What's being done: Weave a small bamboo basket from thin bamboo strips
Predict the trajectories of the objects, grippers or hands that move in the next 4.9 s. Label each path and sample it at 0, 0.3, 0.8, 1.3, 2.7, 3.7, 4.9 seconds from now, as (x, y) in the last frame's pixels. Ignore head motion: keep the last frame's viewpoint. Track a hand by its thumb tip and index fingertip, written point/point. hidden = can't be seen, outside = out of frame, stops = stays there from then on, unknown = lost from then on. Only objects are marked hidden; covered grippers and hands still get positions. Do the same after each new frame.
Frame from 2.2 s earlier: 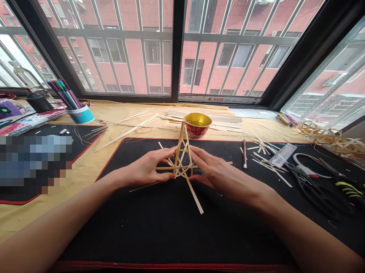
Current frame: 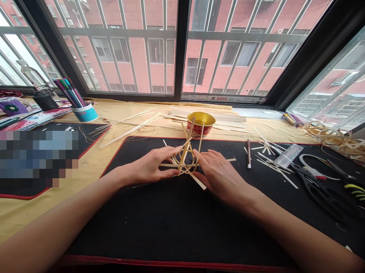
left hand: (180, 174)/(188, 152) (178, 177)/(188, 152) (179, 174)/(187, 153) (180, 176)/(188, 152) (181, 158)/(186, 153) stops
right hand: (194, 172)/(190, 160) (194, 172)/(189, 157) (194, 171)/(189, 157) (199, 167)/(190, 160) (192, 173)/(188, 160) (184, 178)/(190, 156) (179, 168)/(189, 152)

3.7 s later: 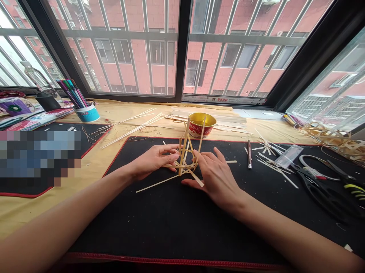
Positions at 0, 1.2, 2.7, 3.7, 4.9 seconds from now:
partly woven bamboo basket: (186, 161) (186, 161) (196, 154) (186, 157) (186, 155)
left hand: (184, 157)/(187, 148) (185, 158)/(186, 156) (189, 172)/(198, 139) (185, 155)/(185, 147) (183, 152)/(189, 149)
right hand: (186, 178)/(191, 156) (181, 167)/(190, 151) (196, 165)/(217, 134) (183, 165)/(188, 146) (183, 165)/(187, 147)

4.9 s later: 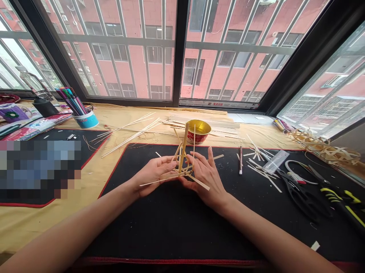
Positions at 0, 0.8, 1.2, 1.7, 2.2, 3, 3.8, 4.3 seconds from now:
partly woven bamboo basket: (184, 165) (183, 164) (182, 163) (182, 162) (188, 158) (192, 159) (189, 164) (181, 164)
left hand: (181, 164)/(186, 160) (179, 161)/(184, 158) (179, 161)/(182, 157) (176, 154)/(184, 156) (152, 133)/(186, 143) (184, 161)/(164, 143) (179, 153)/(179, 144) (175, 150)/(174, 149)
right hand: (181, 173)/(184, 157) (181, 172)/(188, 148) (180, 171)/(186, 149) (180, 171)/(187, 149) (183, 167)/(201, 141) (184, 168)/(205, 141) (204, 176)/(197, 149) (199, 185)/(184, 179)

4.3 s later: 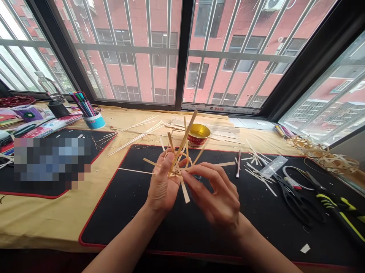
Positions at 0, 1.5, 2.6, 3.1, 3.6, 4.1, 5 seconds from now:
left hand: (174, 152)/(173, 150) (176, 157)/(175, 154) (183, 159)/(176, 157) (184, 159)/(175, 156) (183, 160)/(174, 156) stops
right hand: (194, 183)/(181, 177) (188, 185)/(177, 175) (188, 187)/(178, 177) (186, 187)/(179, 176) (192, 185)/(183, 177) (189, 188)/(179, 177) (187, 188)/(178, 176)

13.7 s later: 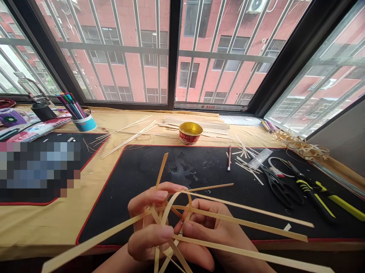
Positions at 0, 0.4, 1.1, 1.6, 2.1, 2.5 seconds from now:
partly woven bamboo basket: (172, 218) (163, 196) (172, 163) (165, 160) (165, 164) (166, 164)
right hand: (181, 228)/(182, 226) (178, 209)/(174, 214) (178, 172)/(189, 165) (172, 167)/(175, 165) (172, 172)/(173, 171) (170, 172)/(170, 160)

